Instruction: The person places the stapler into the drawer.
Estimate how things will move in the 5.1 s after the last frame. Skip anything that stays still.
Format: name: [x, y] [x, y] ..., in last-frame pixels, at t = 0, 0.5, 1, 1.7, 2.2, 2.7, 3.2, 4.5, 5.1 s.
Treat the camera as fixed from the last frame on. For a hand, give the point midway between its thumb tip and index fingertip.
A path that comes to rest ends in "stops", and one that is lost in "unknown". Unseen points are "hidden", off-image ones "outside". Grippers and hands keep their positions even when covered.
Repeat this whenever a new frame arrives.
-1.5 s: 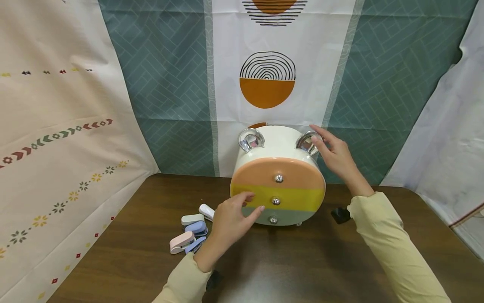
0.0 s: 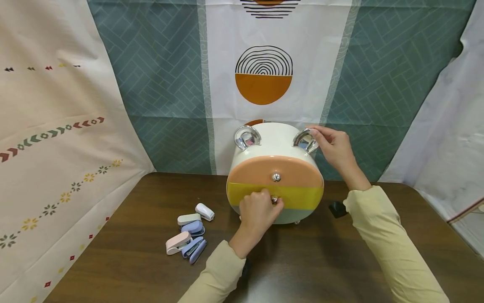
yellow drawer: [275, 197] [275, 199] [276, 208] [277, 217] [279, 222] stops
left hand: [270, 204] [269, 208] [269, 222] [271, 238] [274, 248] [274, 252] [274, 254] [204, 228] [197, 247]

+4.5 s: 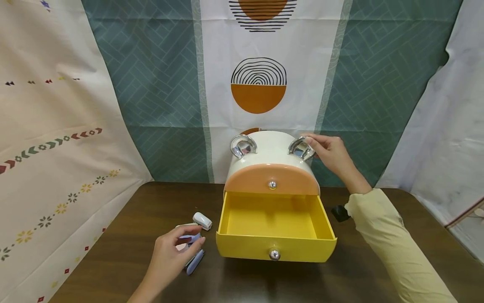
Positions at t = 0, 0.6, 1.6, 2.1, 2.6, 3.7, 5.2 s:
blue mini stapler: [194, 261] [194, 261] [195, 258] [195, 258] [193, 247] [212, 216] [266, 222]
left hand: [201, 236] [194, 255] [190, 264] [191, 262] [189, 248] [207, 216] [265, 222]

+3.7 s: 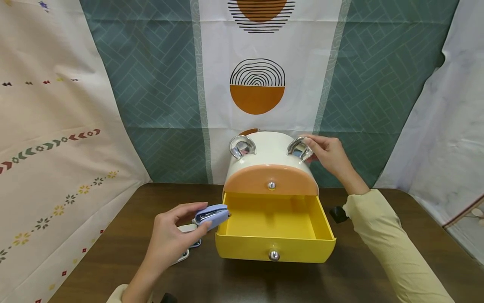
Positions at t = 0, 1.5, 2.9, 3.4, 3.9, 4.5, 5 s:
blue mini stapler: [212, 216] [265, 222] [272, 232] stops
left hand: [206, 217] [264, 222] [258, 219] [221, 211] [197, 229] [178, 246] [173, 256]

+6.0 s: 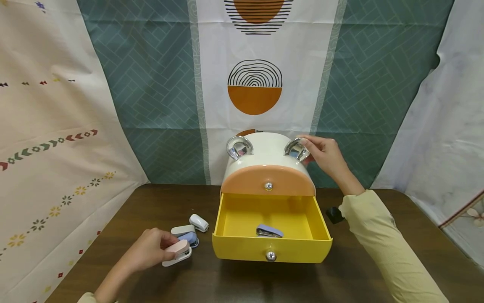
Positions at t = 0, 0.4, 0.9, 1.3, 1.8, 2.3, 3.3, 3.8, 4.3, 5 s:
pink mini stapler: [177, 252] [178, 241] [188, 227] [206, 219] [230, 213] [246, 223] [244, 229] stops
left hand: [175, 253] [176, 240] [186, 226] [203, 217] [227, 211] [246, 222] [244, 235] [248, 229] [216, 207] [189, 224]

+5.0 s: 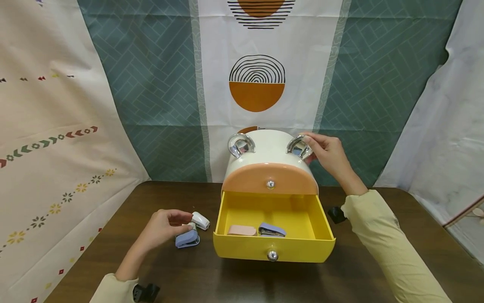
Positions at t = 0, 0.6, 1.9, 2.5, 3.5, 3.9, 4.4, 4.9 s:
blue mini stapler: [188, 239] [187, 240] [187, 242] [188, 230] [207, 205] [227, 202] [244, 209] [253, 214]
left hand: [190, 222] [187, 233] [186, 241] [187, 227] [206, 203] [226, 202] [243, 208] [253, 216]

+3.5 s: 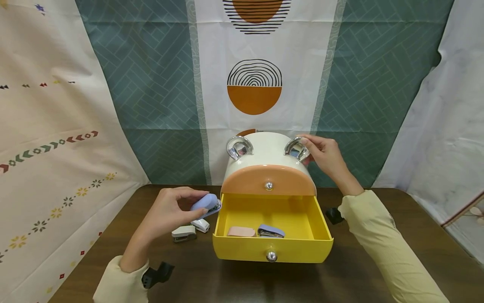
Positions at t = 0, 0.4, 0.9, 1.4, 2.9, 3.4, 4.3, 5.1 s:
blue mini stapler: [206, 206] [226, 203] [242, 210] [252, 216] [249, 221] stops
left hand: [205, 204] [224, 203] [242, 209] [252, 217] [218, 203] [194, 215] [180, 234] [178, 231]

